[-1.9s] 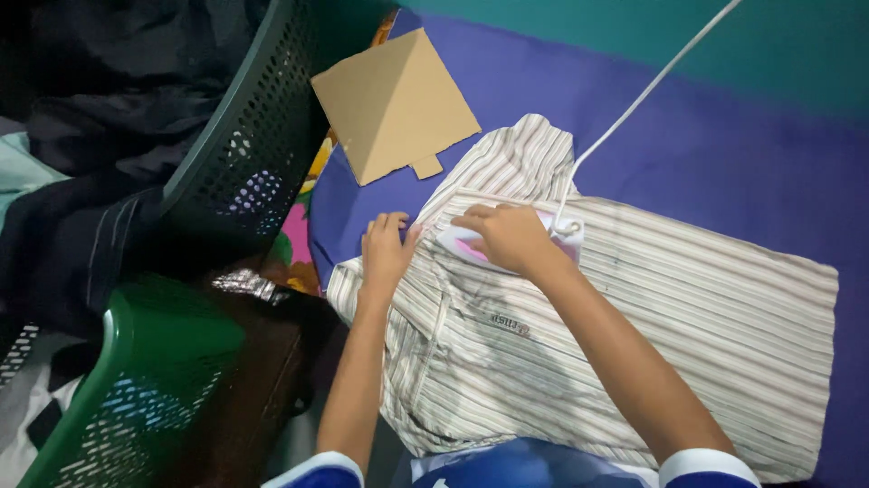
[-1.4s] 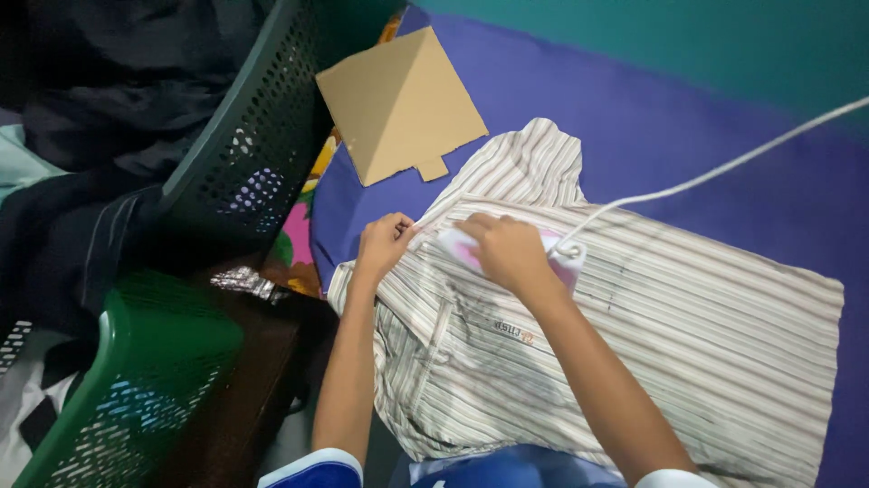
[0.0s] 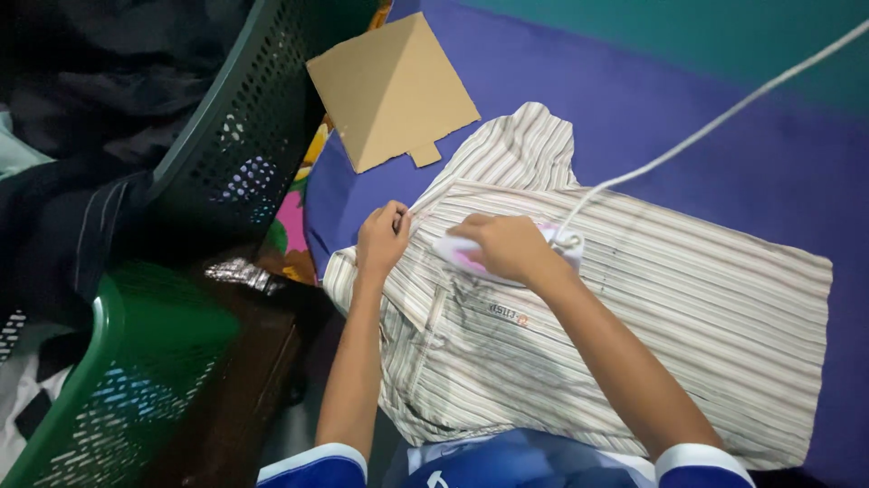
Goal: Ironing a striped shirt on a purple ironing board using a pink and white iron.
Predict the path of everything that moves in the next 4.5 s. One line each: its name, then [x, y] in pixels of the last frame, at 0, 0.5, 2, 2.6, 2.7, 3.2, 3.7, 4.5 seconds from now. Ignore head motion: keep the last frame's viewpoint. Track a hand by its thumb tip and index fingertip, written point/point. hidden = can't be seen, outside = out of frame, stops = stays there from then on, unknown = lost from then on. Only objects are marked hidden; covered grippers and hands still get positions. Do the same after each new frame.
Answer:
pink and white iron: [511, 252] [508, 240] [574, 346] [762, 371] [782, 365] [730, 304] [659, 295] [726, 306]
striped short-sleeved shirt: [573, 304] [576, 301] [589, 314] stops
left hand: [409, 215]/[403, 214] [409, 215]/[403, 214] [476, 282]/[458, 244] [482, 318]/[458, 264] [482, 318]/[460, 265] [468, 299]/[468, 274] [471, 235]/[451, 203] [470, 208]/[457, 195]
right hand: [468, 247]/[458, 220] [461, 236]/[450, 209] [517, 345]/[510, 306] [740, 347]/[754, 312] [766, 332]/[788, 304] [698, 275]/[708, 244] [616, 273]/[610, 240] [702, 271]/[716, 237]

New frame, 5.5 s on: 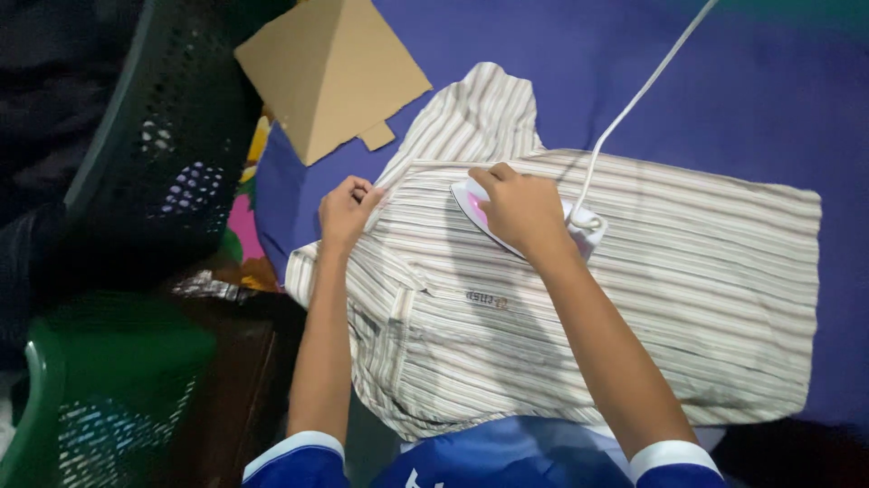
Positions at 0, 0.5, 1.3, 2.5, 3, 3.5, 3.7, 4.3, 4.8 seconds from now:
pink and white iron: [527, 217] [457, 207] [414, 218] [434, 284] [502, 336] [617, 304] [591, 277] [481, 262] [568, 325]
left hand: [381, 192]/[370, 194] [351, 229]/[340, 233] [331, 257]/[320, 252] [318, 255]/[310, 246] [324, 247]/[317, 240] [378, 194]/[365, 199] [375, 192]/[364, 196] [372, 189]/[361, 195] [369, 187]/[360, 190]
right hand: [481, 206]/[475, 173] [412, 196]/[404, 164] [365, 221]/[349, 191] [400, 273]/[381, 237] [461, 338]/[441, 297] [594, 276]/[603, 235] [563, 245]/[576, 206] [447, 248]/[441, 208] [515, 311]/[514, 272]

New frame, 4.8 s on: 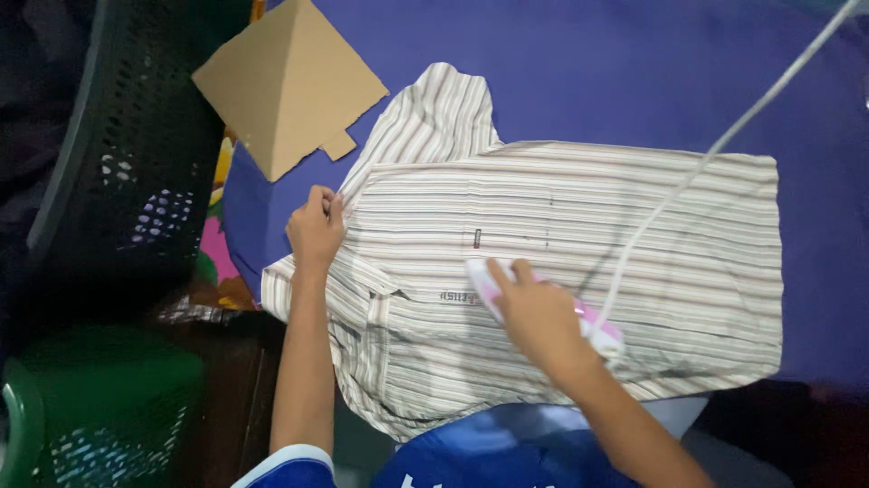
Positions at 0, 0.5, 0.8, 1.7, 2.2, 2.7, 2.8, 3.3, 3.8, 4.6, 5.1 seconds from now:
pink and white iron: [546, 309] [634, 263] [600, 225] [811, 259] [816, 276] [807, 191] [815, 185] [788, 214] [709, 166] [756, 250] [602, 257]
left hand: [339, 196]/[330, 200] [355, 185]/[345, 191] [363, 155]/[350, 161] [588, 244]/[590, 202] [612, 251]/[616, 210] [637, 207]/[638, 170] [638, 206]/[640, 169] [571, 166]/[573, 139] [559, 163]/[568, 149] [343, 333]/[329, 325] [381, 301]/[375, 310]
right hand: [495, 302]/[489, 263] [608, 225]/[622, 190] [575, 188]/[587, 154] [770, 230]/[777, 191] [766, 273]/[739, 238] [764, 185]/[749, 143] [779, 173]/[769, 130] [746, 206]/[726, 169] [671, 146]/[668, 109] [713, 239]/[715, 200] [549, 273]/[539, 245]

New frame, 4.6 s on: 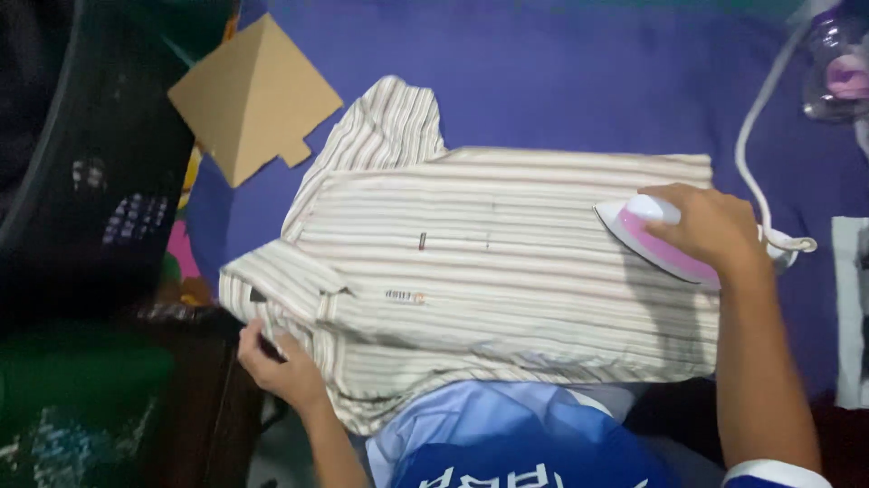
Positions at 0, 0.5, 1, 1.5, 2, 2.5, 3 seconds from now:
pink and white iron: [679, 244] [534, 250] [406, 263] [577, 297] [774, 303] [829, 147] [796, 147]
left hand: [287, 329]/[272, 320] [326, 296]/[322, 306] [306, 276]/[301, 294] [313, 283]/[274, 279] [279, 320]/[252, 312] [314, 374]/[303, 360] [304, 378]/[307, 362]
right hand: [640, 234]/[643, 197] [485, 265]/[477, 240] [351, 284]/[345, 263] [521, 288]/[525, 257] [765, 265]/[798, 242] outside/[853, 140] [799, 156]/[813, 145]

